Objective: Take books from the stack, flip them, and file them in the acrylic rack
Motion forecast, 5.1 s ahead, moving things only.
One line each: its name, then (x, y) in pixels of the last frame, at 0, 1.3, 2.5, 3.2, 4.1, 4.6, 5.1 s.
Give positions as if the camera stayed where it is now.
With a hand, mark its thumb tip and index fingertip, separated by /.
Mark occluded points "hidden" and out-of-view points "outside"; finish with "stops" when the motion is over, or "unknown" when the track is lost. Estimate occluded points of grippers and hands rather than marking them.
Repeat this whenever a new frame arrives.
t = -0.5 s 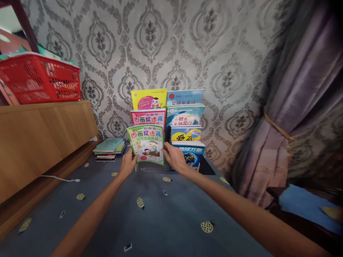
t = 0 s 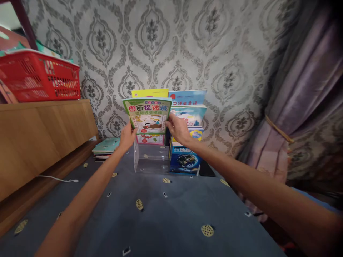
green picture book: (149, 116) (150, 127) stops
left hand: (136, 129)/(136, 123) (137, 133)/(135, 128) (137, 126)/(137, 128) (137, 127)/(137, 128) (137, 128)/(137, 127) (134, 134)/(135, 132) (108, 155)/(107, 151)
right hand: (167, 122)/(164, 121) (167, 123)/(164, 120) (163, 125)/(159, 120) (163, 126)/(158, 125) (161, 128)/(157, 127) (160, 131)/(157, 131) (153, 169)/(148, 169)

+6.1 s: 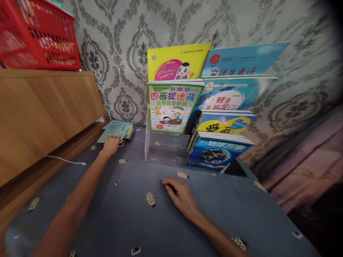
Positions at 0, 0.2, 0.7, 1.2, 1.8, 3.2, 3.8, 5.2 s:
white and teal Journey to the West book: (115, 131) (115, 137) (116, 159) (130, 187) (141, 195) (212, 231) (211, 231) (221, 232)
left hand: (118, 140)/(118, 138) (117, 148)/(119, 146) (124, 171)/(126, 171) (143, 177)/(143, 174) (128, 177)/(123, 172) (179, 186)/(183, 184) (180, 185)/(182, 182) outside
right hand: (167, 185)/(161, 186) (167, 186)/(161, 187) (167, 188)/(161, 188) (170, 183)/(164, 182) (183, 179)/(178, 177) (185, 196)/(177, 185) (208, 190)/(200, 181) (211, 187)/(202, 180)

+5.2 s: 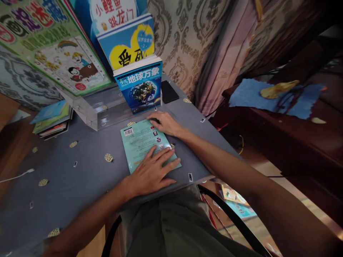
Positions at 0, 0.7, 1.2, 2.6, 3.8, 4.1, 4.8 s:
white and teal Journey to the West book: (148, 148) (143, 165) (137, 171) (137, 141) (144, 146) stops
left hand: (176, 183)/(180, 162) (147, 197)/(153, 183) (123, 206)/(130, 191) (144, 141)/(148, 133) (118, 148)/(124, 140) (123, 142)/(125, 136) (123, 142)/(123, 134)
right hand: (152, 121)/(146, 119) (172, 161)/(166, 152) (179, 165)/(168, 157) (135, 133)/(131, 129) (166, 146)/(165, 142) (157, 139)/(160, 142) (139, 125)/(133, 121)

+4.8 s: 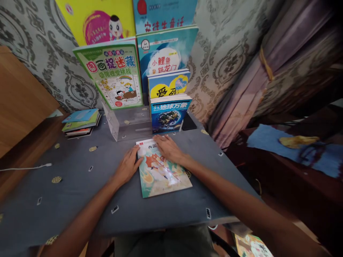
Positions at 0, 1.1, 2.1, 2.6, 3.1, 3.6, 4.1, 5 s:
white and teal Journey to the West book: (161, 167) (150, 167) (151, 166) (150, 167) (150, 167) (152, 166) (154, 165) (155, 165)
left hand: (141, 157)/(142, 149) (175, 157)/(167, 151) (174, 153)/(168, 152) (172, 150)/(165, 153) (176, 153)/(168, 155) (147, 198)/(159, 174) (165, 192)/(165, 177) (167, 189)/(166, 179)
right hand: (157, 144)/(152, 139) (177, 136)/(171, 136) (180, 133)/(173, 133) (189, 129)/(180, 129) (178, 138)/(173, 141) (173, 144)/(168, 145) (164, 145)/(158, 141) (171, 174)/(164, 157)

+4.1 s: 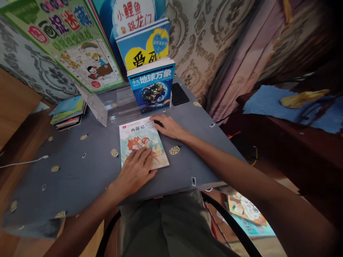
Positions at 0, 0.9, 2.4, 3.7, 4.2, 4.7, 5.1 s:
white and teal Journey to the West book: (142, 145) (142, 145) (140, 147) (142, 145) (136, 144) (125, 134) (131, 141)
left hand: (154, 167)/(154, 154) (154, 165)/(154, 156) (150, 131)/(153, 123) (124, 129)/(127, 129) (112, 126)/(118, 126) (91, 124)/(108, 121) (95, 131)/(110, 126)
right hand: (152, 124)/(146, 120) (157, 151)/(152, 136) (158, 159)/(158, 163) (143, 126)/(144, 119) (142, 122)/(140, 122) (135, 124)/(136, 120) (145, 134)/(143, 130)

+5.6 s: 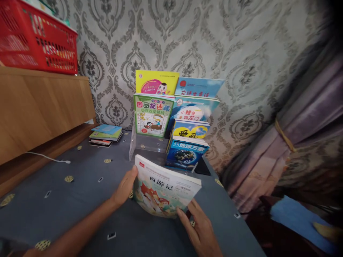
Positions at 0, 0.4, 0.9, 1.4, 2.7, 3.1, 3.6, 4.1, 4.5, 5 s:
white and teal Journey to the West book: (162, 189) (161, 191) (156, 186) (152, 142) (154, 106) (156, 105) (156, 106) (154, 107) (152, 110) (152, 116)
left hand: (137, 164)/(145, 171) (137, 173)/(145, 177) (131, 171)/(139, 176) (127, 131)/(137, 137) (133, 96)/(141, 104) (135, 93)/(143, 103) (143, 113)/(143, 106) (142, 119)/(143, 112) (141, 112)/(135, 106) (139, 108)/(137, 100)
right hand: (179, 209)/(175, 199) (180, 208)/(173, 202) (174, 201)/(169, 192) (169, 154)/(167, 154) (167, 114)/(168, 118) (169, 113)/(171, 117) (169, 113)/(169, 117) (168, 113)/(168, 117) (167, 114)/(167, 115) (171, 108)/(172, 98)

